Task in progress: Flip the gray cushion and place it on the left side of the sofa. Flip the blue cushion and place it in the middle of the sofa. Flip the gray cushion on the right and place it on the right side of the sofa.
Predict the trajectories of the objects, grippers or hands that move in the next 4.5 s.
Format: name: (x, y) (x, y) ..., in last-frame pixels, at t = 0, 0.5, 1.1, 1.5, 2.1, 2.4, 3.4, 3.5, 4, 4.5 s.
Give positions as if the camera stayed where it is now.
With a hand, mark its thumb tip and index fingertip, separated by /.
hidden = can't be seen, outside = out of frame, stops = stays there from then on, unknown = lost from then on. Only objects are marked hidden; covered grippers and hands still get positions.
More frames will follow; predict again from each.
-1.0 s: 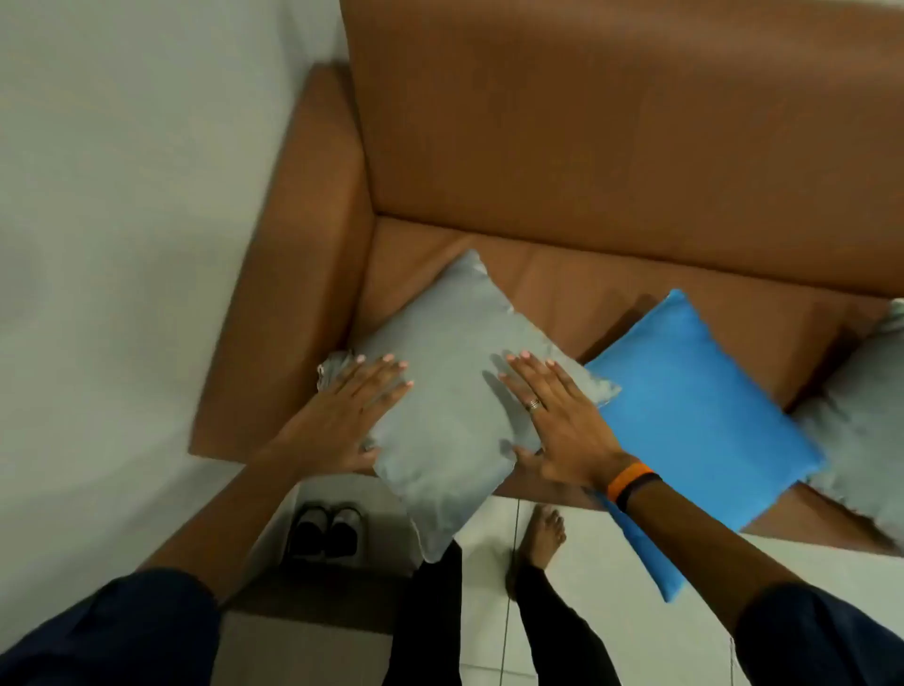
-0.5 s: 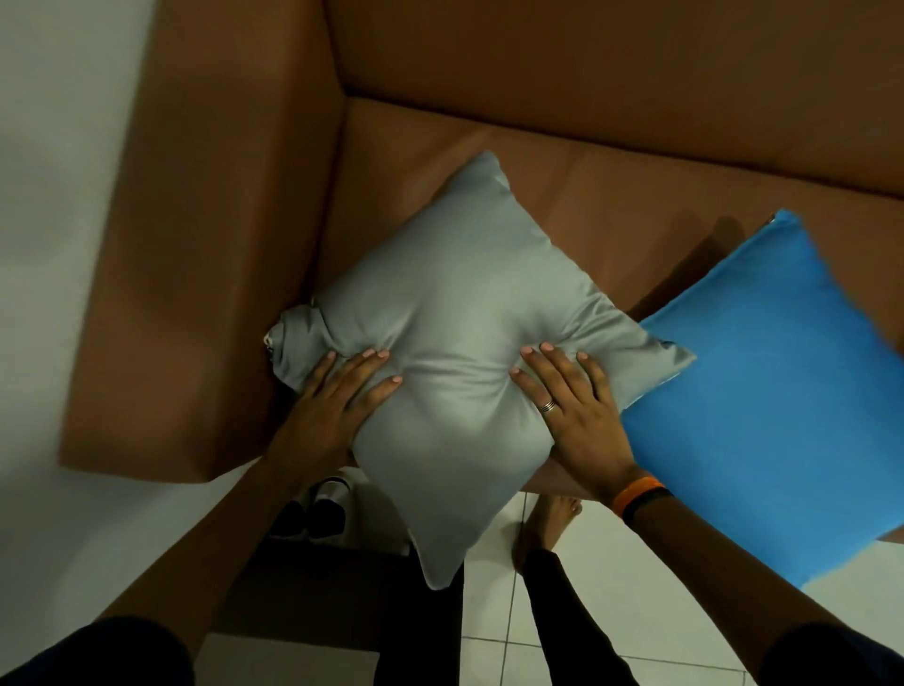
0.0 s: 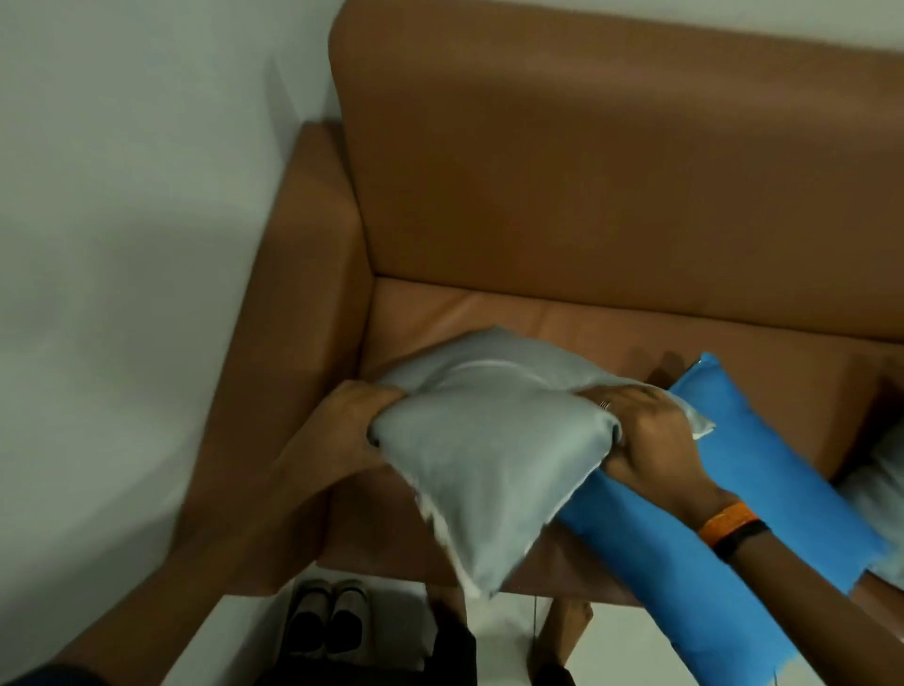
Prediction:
gray cushion with cream floral side: (497, 424) (483, 256) (480, 236) (478, 249) (478, 249) (478, 249) (478, 249) (478, 249) hidden hidden
blue cushion with patterned side: (727, 509) (727, 509) (727, 509) (727, 509) (686, 503) (694, 505) (682, 270) (677, 269) (595, 257) (595, 257)
left hand: (406, 420)/(417, 379) (410, 236)/(391, 208) (383, 204)/(377, 205) (544, 407)/(543, 351) (642, 583)/(637, 501) (636, 501)/(626, 479) (780, 288)/(732, 234) (824, 322)/(784, 262) outside outside
right hand: (593, 437)/(581, 414) (563, 270)/(564, 255) (595, 211)/(588, 208) (675, 416)/(680, 363) (779, 557)/(758, 516) (836, 542)/(806, 505) outside outside outside outside

